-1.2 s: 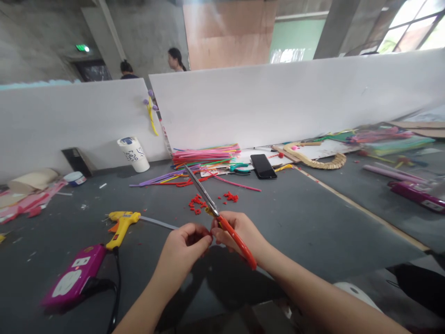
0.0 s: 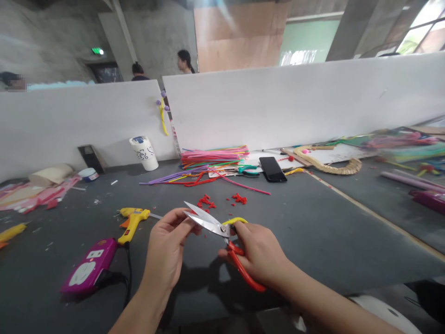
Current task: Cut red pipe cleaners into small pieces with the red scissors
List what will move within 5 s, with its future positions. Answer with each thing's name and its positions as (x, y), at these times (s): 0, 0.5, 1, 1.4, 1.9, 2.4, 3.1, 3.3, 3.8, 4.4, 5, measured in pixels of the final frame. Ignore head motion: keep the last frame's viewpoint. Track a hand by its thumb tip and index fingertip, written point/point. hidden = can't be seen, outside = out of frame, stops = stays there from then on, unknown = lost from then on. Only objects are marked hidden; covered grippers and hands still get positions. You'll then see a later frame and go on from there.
scissors with red and yellow handles: (226, 232) (224, 231) (224, 231) (225, 232) (232, 224) (228, 219) (233, 217) (234, 216) (233, 219) stops
small red pipe cleaner piece: (192, 213) (191, 212) (190, 213) (190, 212) (204, 217) (223, 239) (223, 236) (227, 239) (226, 239) (225, 237) (217, 228)
left hand: (195, 216)/(194, 215) (193, 216)/(193, 216) (193, 216)/(193, 216) (192, 216)/(192, 215) (204, 220)/(202, 221) (222, 242)/(224, 246) (225, 233)/(230, 243) (227, 239)/(230, 247) (227, 242)/(226, 244) (222, 240)/(225, 245) (217, 232)/(216, 233)
right hand: (222, 250)/(232, 239) (222, 247)/(233, 239) (222, 246)/(235, 241) (223, 246)/(237, 243) (225, 239)/(235, 244) (229, 238)/(230, 238) (226, 234)/(229, 237) (227, 234)/(229, 236) (227, 237)/(229, 238) (228, 233)/(229, 235) (223, 235)/(233, 236)

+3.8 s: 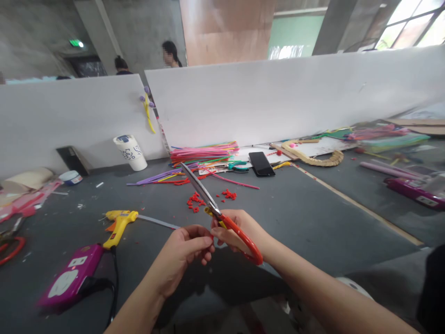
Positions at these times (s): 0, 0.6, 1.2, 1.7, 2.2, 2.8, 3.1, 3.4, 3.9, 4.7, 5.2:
scissors with red and yellow handles: (220, 215) (219, 214) (217, 217) (214, 228) (214, 228) (213, 228) (215, 227) (222, 209) (216, 217) (218, 213) (222, 210)
small red pipe cleaner piece: (212, 237) (211, 234) (203, 226) (177, 214) (176, 214) (175, 212) (180, 213) (206, 229) (212, 238) (211, 232) (213, 231)
left hand: (213, 239)/(213, 241) (208, 238)/(211, 242) (203, 230)/(203, 230) (178, 218)/(179, 215) (178, 218)/(178, 215) (177, 217)/(179, 214) (177, 218)/(177, 212) (205, 232)/(207, 237) (210, 242)/(213, 246) (199, 232)/(200, 245) (213, 233)/(216, 241)
right hand: (214, 234)/(215, 235) (214, 230)/(215, 231) (210, 233)/(220, 232) (207, 251)/(219, 234) (209, 248)/(222, 237) (211, 245)/(225, 240) (213, 240)/(226, 240) (214, 227)/(219, 229) (220, 237)/(219, 238) (216, 232)/(216, 232) (215, 228)/(217, 229)

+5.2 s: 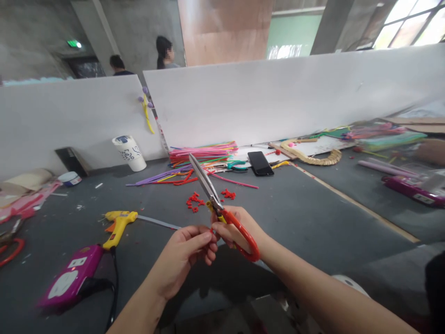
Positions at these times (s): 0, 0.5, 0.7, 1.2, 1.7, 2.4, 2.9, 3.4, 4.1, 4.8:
scissors with red and yellow handles: (221, 210) (217, 213) (220, 209) (214, 217) (220, 209) (215, 213) (216, 214) (212, 224) (210, 228) (208, 228)
small red pipe cleaner piece: (212, 231) (209, 228) (209, 229) (209, 230) (210, 231) (209, 232) (208, 232) (181, 215) (174, 213) (171, 214)
left hand: (212, 233)/(216, 240) (208, 232)/(210, 238) (207, 233)/(211, 242) (209, 232)/(213, 240) (205, 227)/(205, 239) (207, 236)/(208, 239) (207, 235)/(208, 237) (181, 217)/(180, 218) (175, 217)/(176, 219) (174, 217)/(174, 216)
right hand: (214, 227)/(216, 229) (212, 230)/(214, 230) (211, 226)/(215, 227) (217, 235)/(215, 235) (215, 229)/(216, 229) (214, 232)/(213, 231) (212, 229)/(215, 232) (206, 244)/(217, 231) (208, 242)/(220, 234) (206, 239)/(219, 233)

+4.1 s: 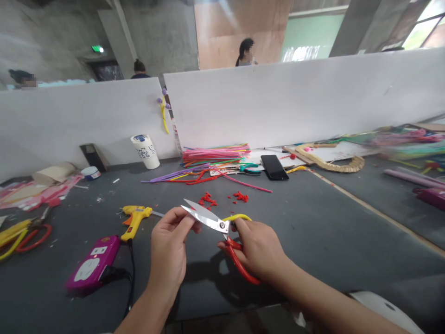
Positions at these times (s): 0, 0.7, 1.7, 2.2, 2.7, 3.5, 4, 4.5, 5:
scissors with red and yellow handles: (225, 228) (223, 228) (233, 211) (234, 211) (237, 209) (266, 180) (267, 177) (235, 198) (227, 204)
small red pipe cleaner piece: (193, 211) (190, 212) (224, 233) (226, 230) (226, 233) (216, 223) hidden hidden hidden
left hand: (194, 215)/(195, 216) (193, 214)/(192, 214) (227, 235)/(226, 240) (227, 232)/(229, 240) (228, 236)/(228, 240) (215, 226)/(216, 233) (235, 195)/(233, 189) (198, 209)/(203, 208) (205, 211)/(209, 213)
right hand: (223, 242)/(235, 235) (221, 239)/(233, 234) (227, 229)/(229, 229) (228, 229)/(230, 231) (228, 227)/(230, 231) (252, 188)/(258, 199) (256, 183)/(256, 194) (238, 206)/(243, 206) (233, 213)/(238, 211)

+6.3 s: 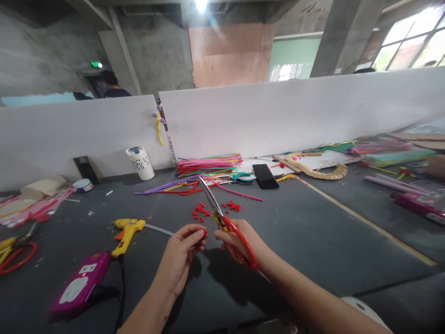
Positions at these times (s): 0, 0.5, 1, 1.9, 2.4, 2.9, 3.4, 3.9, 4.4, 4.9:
scissors with red and yellow handles: (222, 216) (222, 217) (223, 214) (224, 214) (225, 212) (219, 224) (218, 217) (221, 237) (220, 240) (220, 241)
small red pipe cleaner piece: (205, 232) (214, 238) (214, 238) (214, 238) (212, 238) (215, 244) (207, 234) (186, 222) stops
left hand: (205, 233)/(204, 231) (215, 242)/(214, 240) (215, 241)/(215, 246) (214, 240)/(213, 247) (211, 236)/(215, 242) (220, 247)/(219, 248) (207, 237)/(206, 236) (186, 225)/(186, 222) stops
right hand: (215, 232)/(223, 241) (219, 237)/(219, 239) (215, 235)/(219, 241) (215, 234)/(220, 240) (217, 232)/(222, 236) (220, 243)/(221, 244) (218, 234)/(225, 233) (215, 262)/(229, 246) (217, 256)/(230, 250) (217, 256)/(231, 253)

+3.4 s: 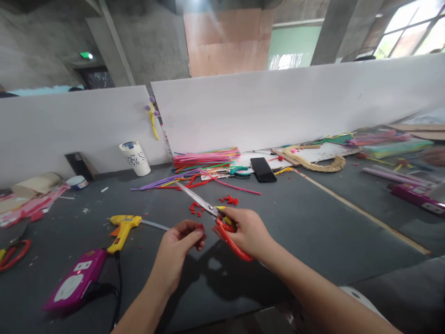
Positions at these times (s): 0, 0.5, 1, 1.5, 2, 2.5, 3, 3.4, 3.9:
scissors with red and yellow handles: (215, 212) (218, 232) (217, 234) (217, 235) (216, 236) (215, 235) (224, 216) (220, 214) (217, 217)
small red pipe cleaner piece: (203, 229) (181, 217) (177, 217) (177, 216) (177, 216) (178, 215) (205, 231) (213, 241) (212, 238)
left hand: (203, 232)/(203, 231) (181, 220)/(181, 218) (178, 220)/(179, 218) (179, 221)/(180, 218) (178, 221)/(178, 217) (179, 219)/(178, 215) (204, 233)/(206, 237) (214, 241)/(216, 246) (216, 239)/(216, 241)
right hand: (215, 228)/(222, 228) (212, 256)/(226, 241) (214, 251)/(227, 244) (214, 250)/(228, 247) (212, 251)/(229, 248) (214, 248)/(229, 247) (215, 233)/(217, 236) stops

